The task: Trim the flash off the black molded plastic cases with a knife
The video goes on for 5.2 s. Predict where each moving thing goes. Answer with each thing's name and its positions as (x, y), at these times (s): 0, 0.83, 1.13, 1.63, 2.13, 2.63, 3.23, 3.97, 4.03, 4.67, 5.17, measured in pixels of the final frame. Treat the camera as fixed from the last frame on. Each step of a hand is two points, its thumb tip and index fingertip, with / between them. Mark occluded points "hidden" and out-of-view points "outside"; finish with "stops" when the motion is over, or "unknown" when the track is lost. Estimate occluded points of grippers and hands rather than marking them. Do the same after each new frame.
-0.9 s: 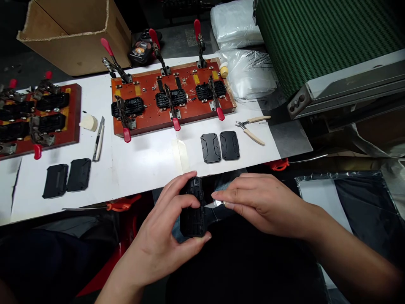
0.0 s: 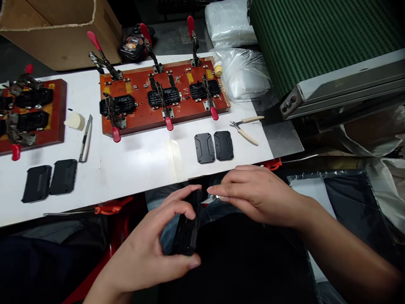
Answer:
black molded plastic case: (188, 223) (173, 208) (174, 208) (184, 207) (193, 217) (192, 218) (190, 220) (168, 205) (166, 185) (145, 172) (131, 163)
cream-handled trimming knife: (218, 198) (208, 215) (207, 218) (214, 207) (221, 190) (216, 181) (212, 192) (229, 169) (233, 156) (220, 133) (224, 137)
small yellow sponge applicator: (218, 69) (218, 69) (218, 69) (218, 69) (218, 69) (218, 69) (218, 69) (218, 69) (218, 69) (218, 69) (205, 57)
left hand: (196, 257)/(195, 223) (184, 226)/(177, 211) (184, 222)/(179, 212) (193, 220)/(191, 207) (202, 232)/(203, 215) (200, 234)/(201, 218) (199, 235)/(200, 220) (171, 215)/(177, 199) (163, 189)/(167, 189) unknown
right hand: (224, 193)/(208, 191) (215, 215)/(189, 208) (211, 220)/(187, 213) (201, 215)/(201, 215) (206, 197)/(209, 198) (216, 181)/(202, 177) (218, 195)/(199, 186) (220, 169)/(221, 171) (228, 155)/(227, 153) (227, 130)/(217, 123) (201, 47)/(203, 46)

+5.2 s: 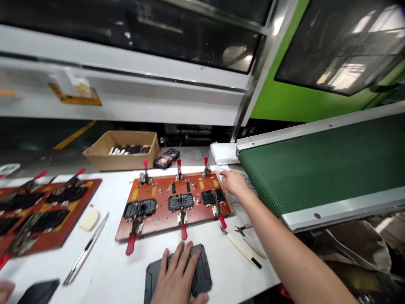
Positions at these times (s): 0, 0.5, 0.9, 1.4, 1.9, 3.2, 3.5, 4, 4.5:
small yellow sponge applicator: (221, 177) (224, 277) (218, 273) (220, 285) (210, 276) (210, 247) (212, 253) (210, 249) (217, 280)
left hand: (199, 294)/(202, 255) (204, 300)/(199, 259) (205, 299)/(199, 260) (206, 297)/(199, 258) stops
right hand: (222, 177)/(222, 175) (215, 287)/(211, 274) (215, 281)/(206, 268) (210, 286)/(205, 283) (210, 285)/(204, 283) (202, 259)/(208, 256) (202, 257)/(209, 255) (209, 266)/(212, 264) (209, 275)/(211, 273)

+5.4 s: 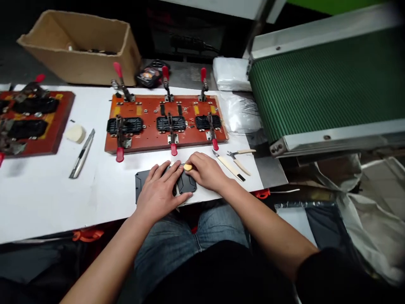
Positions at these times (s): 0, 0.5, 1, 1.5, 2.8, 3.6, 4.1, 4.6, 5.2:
black molded plastic case: (164, 182) (164, 182) (168, 185) (167, 187) (169, 189) (168, 190) (169, 190) (169, 188) (168, 187)
black molded plastic case: (186, 182) (213, 177) stops
small yellow sponge applicator: (188, 167) (232, 205) (177, 190) (166, 190) (170, 176) (169, 172) (170, 175) (173, 180) (172, 175)
left hand: (190, 193)/(185, 167) (210, 193)/(212, 166) (169, 202)/(164, 171) stops
right hand: (192, 178)/(192, 177) (232, 209)/(232, 199) (180, 193)/(173, 187) (170, 194)/(165, 193) (169, 185)/(171, 184) (165, 179)/(174, 179) (166, 178)/(173, 178) (173, 185)/(173, 184) (173, 186)/(173, 185)

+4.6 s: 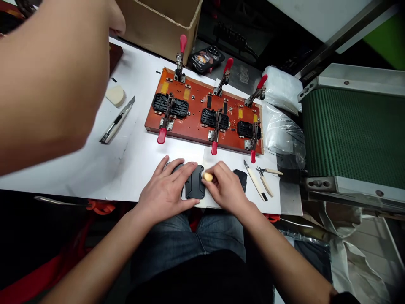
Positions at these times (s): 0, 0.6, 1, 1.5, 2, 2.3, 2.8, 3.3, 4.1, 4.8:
black molded plastic case: (175, 176) (175, 176) (175, 176) (174, 182) (172, 188) (172, 187) (175, 187) stops
black molded plastic case: (195, 182) (195, 181) (199, 183) (223, 187) stops
small yellow sponge applicator: (208, 177) (205, 171) (226, 203) (222, 199) (178, 191) (181, 186) (188, 201) (185, 165) (185, 164) (186, 169)
left hand: (197, 199)/(197, 166) (198, 198)/(198, 166) (202, 199)/(207, 169) (177, 204)/(184, 169) (181, 207)/(178, 170) (182, 205)/(177, 169) (183, 207)/(177, 169) (182, 204)/(175, 166) stops
right hand: (206, 182)/(207, 181) (205, 182)/(206, 182) (226, 210)/(228, 205) (221, 206)/(221, 195) (184, 199)/(179, 200) (182, 196)/(180, 197) (181, 194)/(181, 197) (178, 176)/(186, 178) (178, 172)/(187, 176) (183, 182)/(191, 183)

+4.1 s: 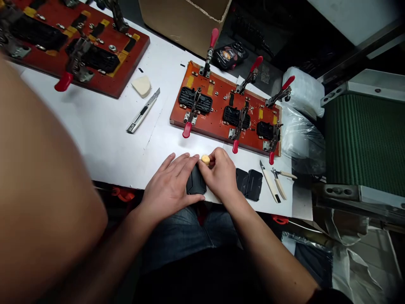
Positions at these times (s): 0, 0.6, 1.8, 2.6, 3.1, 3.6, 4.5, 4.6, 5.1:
black molded plastic case: (197, 178) (197, 177) hidden (283, 238) (228, 257) (155, 266) (210, 213) (203, 190) (198, 168)
black molded plastic case: (240, 181) (240, 181) (240, 181) (240, 181) (240, 181) (240, 181) (240, 181) (240, 181) (233, 207)
small yellow sponge applicator: (206, 159) (206, 164) (296, 126) (286, 130) stops
red-handled tool with metal shaft: (280, 220) (280, 220) (280, 220) (280, 220) (301, 243) (257, 259) (241, 262) (241, 263) (253, 262)
right hand: (201, 166)/(211, 170) (205, 175)/(214, 178) (300, 133)/(307, 121) (278, 232)/(272, 235) (289, 235)/(287, 232) (248, 269)/(256, 254) (237, 271)/(244, 253) (237, 274)/(245, 255) (249, 277)/(261, 264)

